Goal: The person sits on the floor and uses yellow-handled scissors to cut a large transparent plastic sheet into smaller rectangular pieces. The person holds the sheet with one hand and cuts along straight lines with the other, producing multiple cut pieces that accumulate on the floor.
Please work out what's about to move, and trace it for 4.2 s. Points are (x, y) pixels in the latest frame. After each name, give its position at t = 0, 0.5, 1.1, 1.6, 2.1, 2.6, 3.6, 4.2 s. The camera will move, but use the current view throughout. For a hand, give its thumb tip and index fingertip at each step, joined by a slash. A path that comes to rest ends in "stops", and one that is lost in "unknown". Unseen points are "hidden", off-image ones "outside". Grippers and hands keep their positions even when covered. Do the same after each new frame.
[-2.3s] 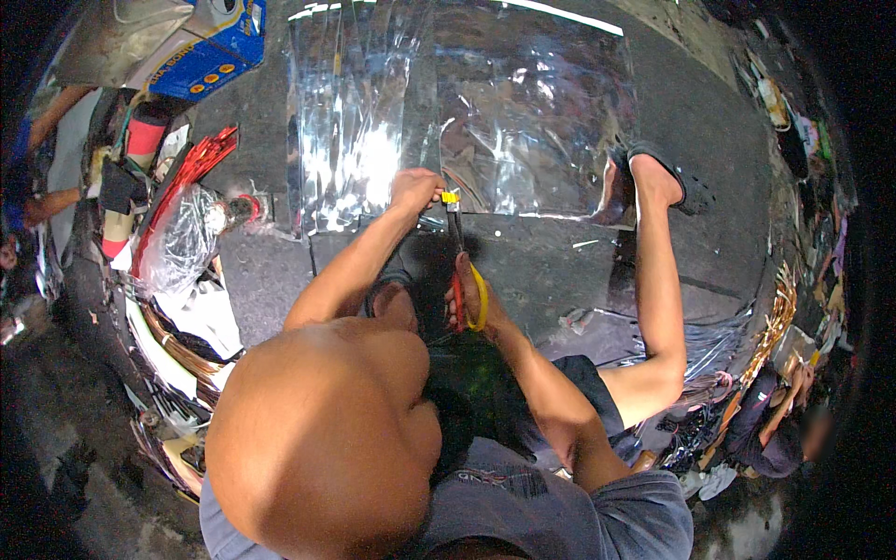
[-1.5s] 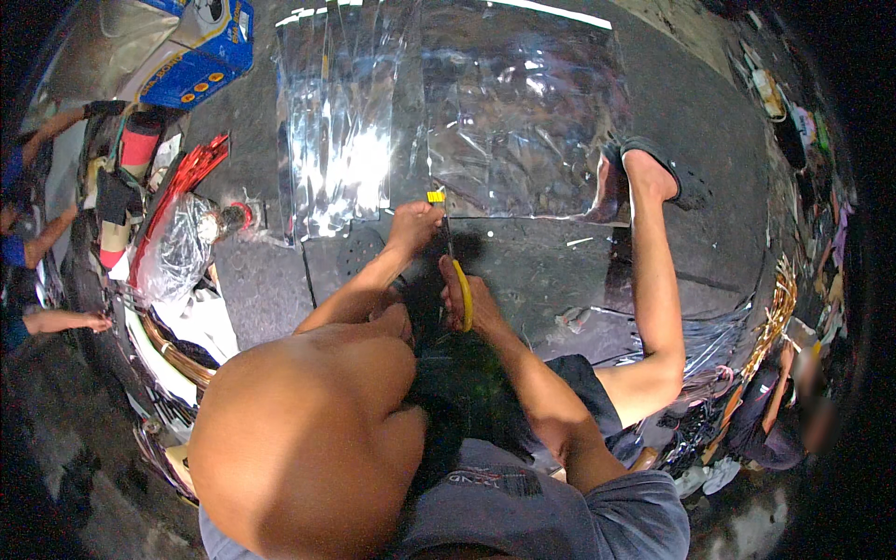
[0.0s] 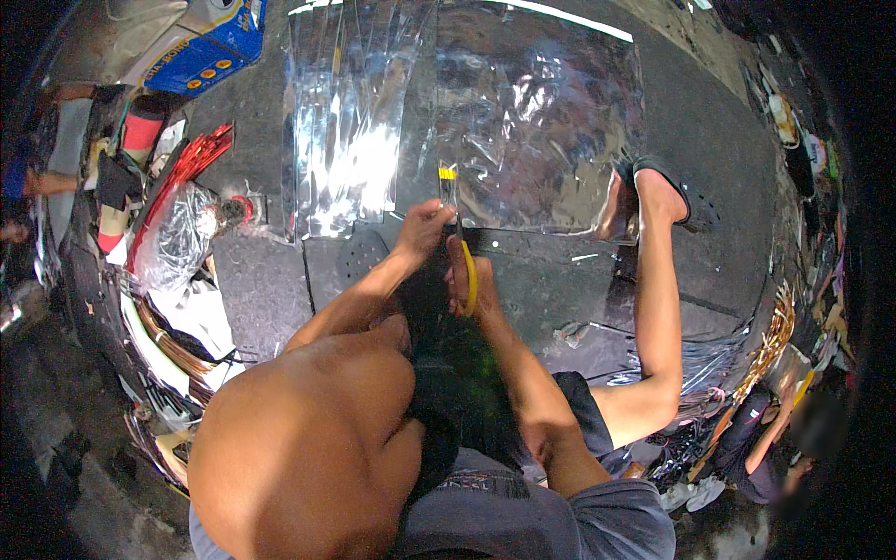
yellow and red handled scissors: (461, 246) (459, 164) (454, 29) (459, 13) (537, 180) (450, 285) (449, 251) (454, 242)
narrow shiny plastic strip: hidden (447, 150) (437, 104) (409, 98) (395, 93) stops
left hand: (452, 209)/(451, 221) (453, 205)/(452, 220) (441, 221)/(443, 235) (388, 221)/(382, 228) (457, 204)/(460, 204) (438, 172)/(437, 177) (443, 198)/(444, 207) (451, 186)/(447, 203)
right hand: (456, 239)/(452, 279) (455, 154)/(452, 191) (452, 16)/(453, 34) outside/(455, 30) (569, 170)/(519, 206) (462, 282)/(438, 318) (448, 247)/(435, 285) (451, 239)/(445, 280)

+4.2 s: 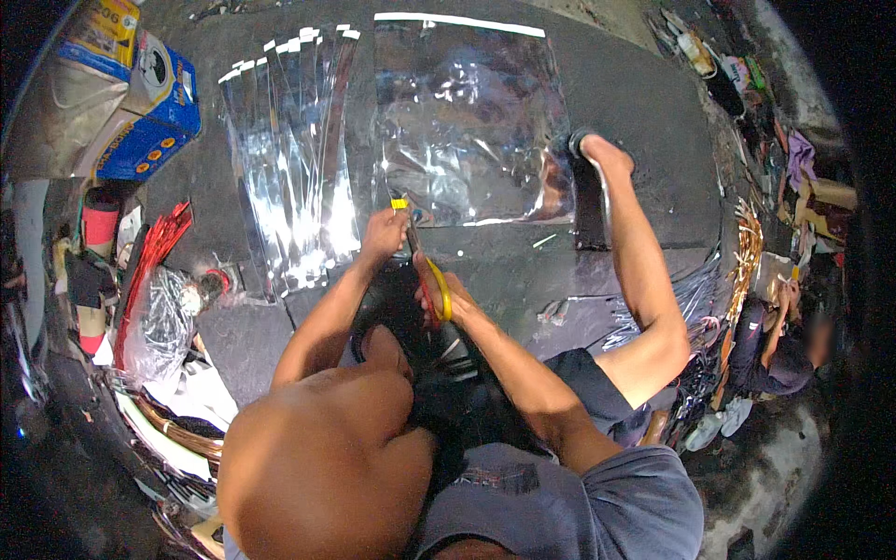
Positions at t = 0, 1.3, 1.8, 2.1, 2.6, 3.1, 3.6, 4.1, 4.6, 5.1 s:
yellow and red handled scissors: (423, 262) (423, 263) (422, 263) (422, 254) (407, 176) (386, 58) (391, 33) (470, 205) (444, 293) (444, 272)
narrow shiny plastic strip: hidden hidden hidden hidden (393, 168) (384, 122) (358, 126) (351, 140) stops
left hand: (406, 212)/(406, 229) (406, 217)/(404, 232) (408, 219)/(407, 235) (409, 219)/(410, 234) (408, 213)/(408, 230) (408, 228)/(408, 239) (368, 240)/(368, 252) (413, 209)/(404, 207) (412, 203)/(410, 205) (424, 217)/(416, 231)
right hand: (420, 260)/(424, 300) (418, 261)/(418, 299) (418, 259)/(422, 299) (415, 258)/(418, 290) (400, 169)/(399, 193) (378, 47)/(378, 76) (390, 12)/(384, 49) (484, 184)/(464, 233) (446, 283)/(439, 323) (438, 272)/(439, 303)

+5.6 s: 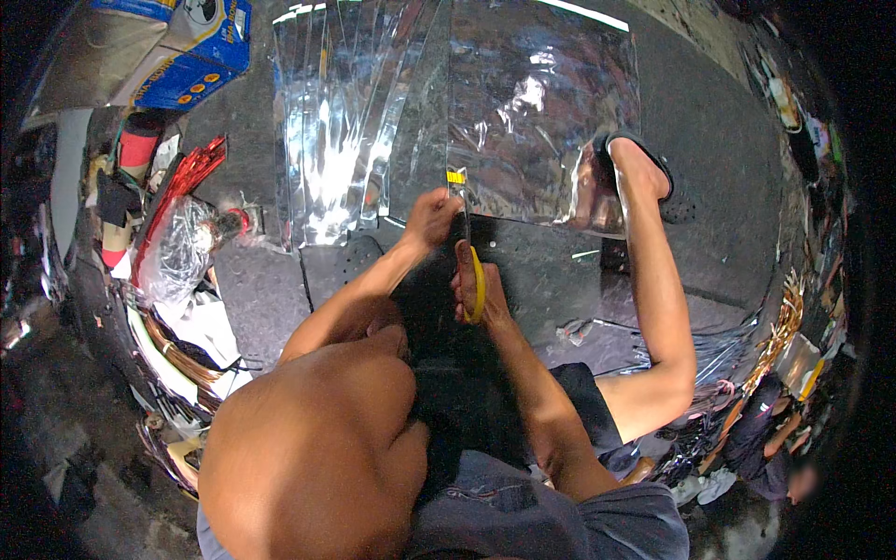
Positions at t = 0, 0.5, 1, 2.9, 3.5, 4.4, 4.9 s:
yellow and red handled scissors: (469, 252) (469, 167) (467, 38) (483, 271) (483, 254) (483, 72) (485, 8)
large shiny plastic sheet: (542, 115) (545, 115) (548, 95) (547, 117) (547, 116) (554, 103) (560, 102)
narrow shiny plastic strip: hidden (455, 147) (451, 99) (408, 101) stops
narrow shiny plastic strip: hidden hidden hidden hidden hidden (470, 110) (458, 85)
left hand: (458, 202)/(453, 213) (459, 193)/(457, 208) (453, 212)/(451, 226) (475, 194)/(463, 204) (468, 205)/(466, 214) (473, 209)/(473, 219) (446, 220)/(445, 232)
right hand: (462, 248)/(459, 287) (463, 160)/(457, 173) (460, 18)/(462, 38) (475, 273)/(469, 301) (484, 250)/(472, 290) (478, 59)/(475, 83) outside/(476, 29)

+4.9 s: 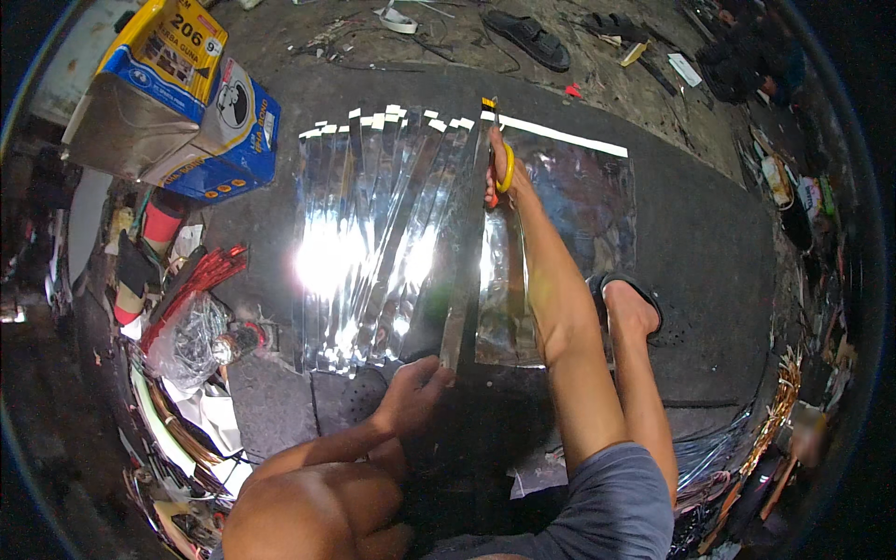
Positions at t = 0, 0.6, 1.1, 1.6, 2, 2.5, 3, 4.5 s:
yellow and red handled scissors: (497, 147) (527, 292) (485, 433) (490, 399) (490, 393) (492, 363) (504, 251) (545, 383)
large shiny plastic sheet: (563, 244) (563, 244) (554, 257) (553, 256) (555, 258) (560, 261) (566, 242) (560, 242)
narrow shiny plastic strip: (466, 244) (434, 245) (434, 245) (434, 245) (434, 245) (434, 245) (434, 245) hidden
narrow shiny plastic strip: hidden hidden hidden hidden hidden (483, 320) (492, 286) (457, 235)
left hand: (447, 371)/(446, 379) (471, 347)/(464, 334) (483, 323)/(483, 328) (488, 336)/(482, 341) (485, 344)/(485, 346) (488, 345)/(492, 357) (491, 355)/(487, 369) (493, 328)/(494, 330)
right hand: (496, 130)/(487, 166) (545, 273)/(513, 312) (490, 429)/(472, 459) (483, 406)/(474, 424) (486, 393)/(475, 418) (497, 359)/(481, 390) (500, 252)/(492, 262) (577, 380)/(513, 404)

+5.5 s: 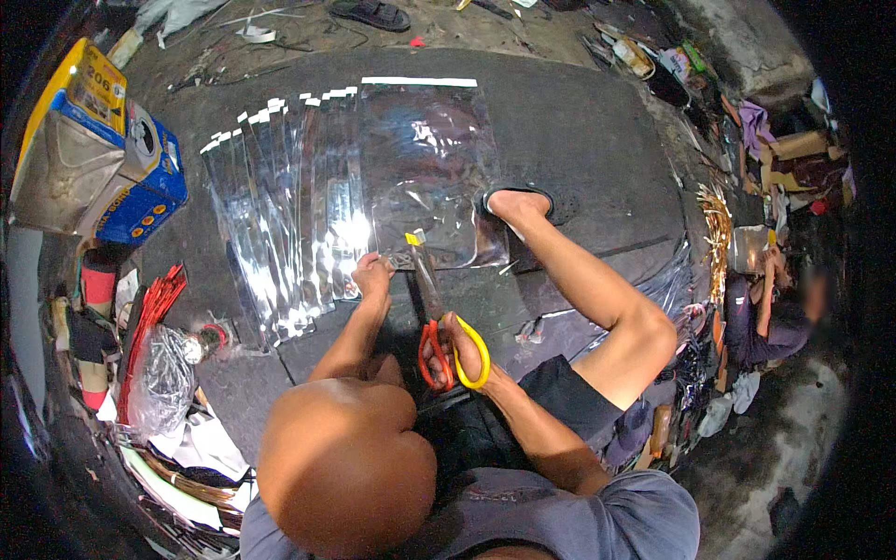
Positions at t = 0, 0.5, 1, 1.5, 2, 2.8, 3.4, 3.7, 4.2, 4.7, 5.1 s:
yellow and red handled scissors: (440, 319) (440, 343) (415, 321) (417, 317) (415, 314) (405, 281) (384, 188) (378, 164) (379, 164) (365, 119) (368, 95)
narrow shiny plastic strip: hidden hidden hidden hidden hidden (386, 247) (378, 207) (371, 194) (374, 195) (368, 178) (361, 175)
left hand: (384, 259)/(379, 253) (385, 252)/(387, 258) (387, 251)/(388, 259) (383, 249)/(388, 256) (396, 263)/(394, 275) (396, 264)/(399, 273) (396, 260)/(394, 277) (395, 259)/(396, 274) (398, 270)/(400, 285) (393, 278)/(394, 291) (380, 287)/(386, 302)
right hand: (455, 310)/(428, 355) (444, 329)/(433, 370) (414, 315)/(415, 355) (415, 311)/(417, 352) (417, 308)/(415, 346) (404, 280)/(404, 310) (381, 185)/(381, 208) (372, 155)/(370, 176) (375, 152)/(378, 185) (361, 104)/(363, 126) (361, 89)/(362, 120)

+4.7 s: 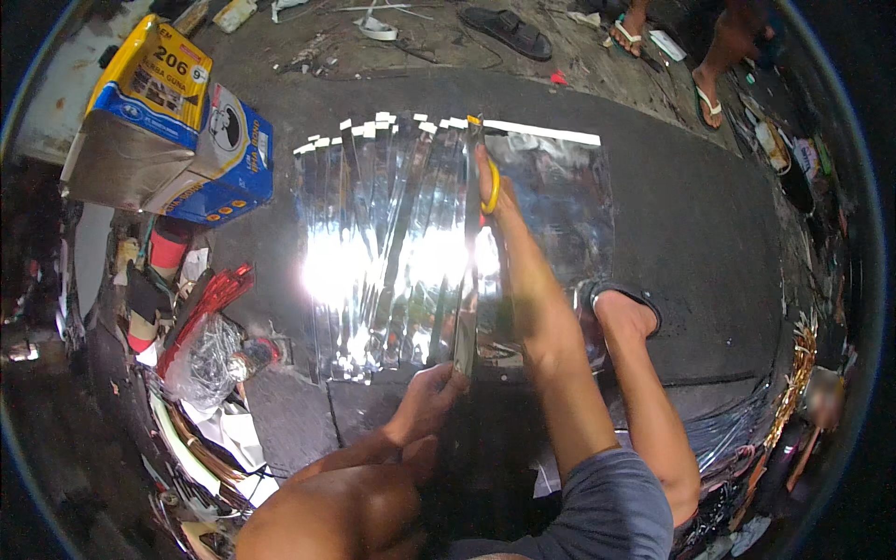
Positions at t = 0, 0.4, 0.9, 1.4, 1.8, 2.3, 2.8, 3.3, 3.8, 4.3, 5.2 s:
yellow and red handled scissors: (484, 164) (492, 133) (544, 252) (518, 409) (480, 415) (484, 395) (488, 395) (487, 383) (492, 356) (503, 265) (511, 166)
large shiny plastic sheet: (547, 241) (548, 238) (548, 238) (555, 240) (553, 248) (553, 253) (553, 253) (553, 252) (555, 251) (559, 237) (564, 234)
narrow shiny plastic strip: (469, 255) (463, 250) (454, 238) stops
narrow shiny plastic strip: hidden hidden hidden hidden hidden hidden hidden hidden (486, 312) (490, 284) (491, 242)
left hand: (464, 373)/(462, 382) (448, 378)/(449, 391) (475, 350)/(462, 348) (485, 320)/(482, 315) (480, 315)/(483, 317) (481, 309)/(482, 320) (485, 314)/(480, 327) (481, 331)/(472, 337) (486, 334)/(485, 342) (488, 337)/(484, 344) (475, 366)/(471, 369)
right hand: (481, 149)/(481, 168) (486, 127)/(481, 160) (562, 232)/(530, 261) (532, 400)/(498, 432) (485, 412)/(466, 442) (488, 390)/(470, 422) (494, 390)/(470, 424) (487, 380)/(472, 411) (487, 356)/(481, 386) (503, 263)/(490, 279) (512, 149)/(508, 169)

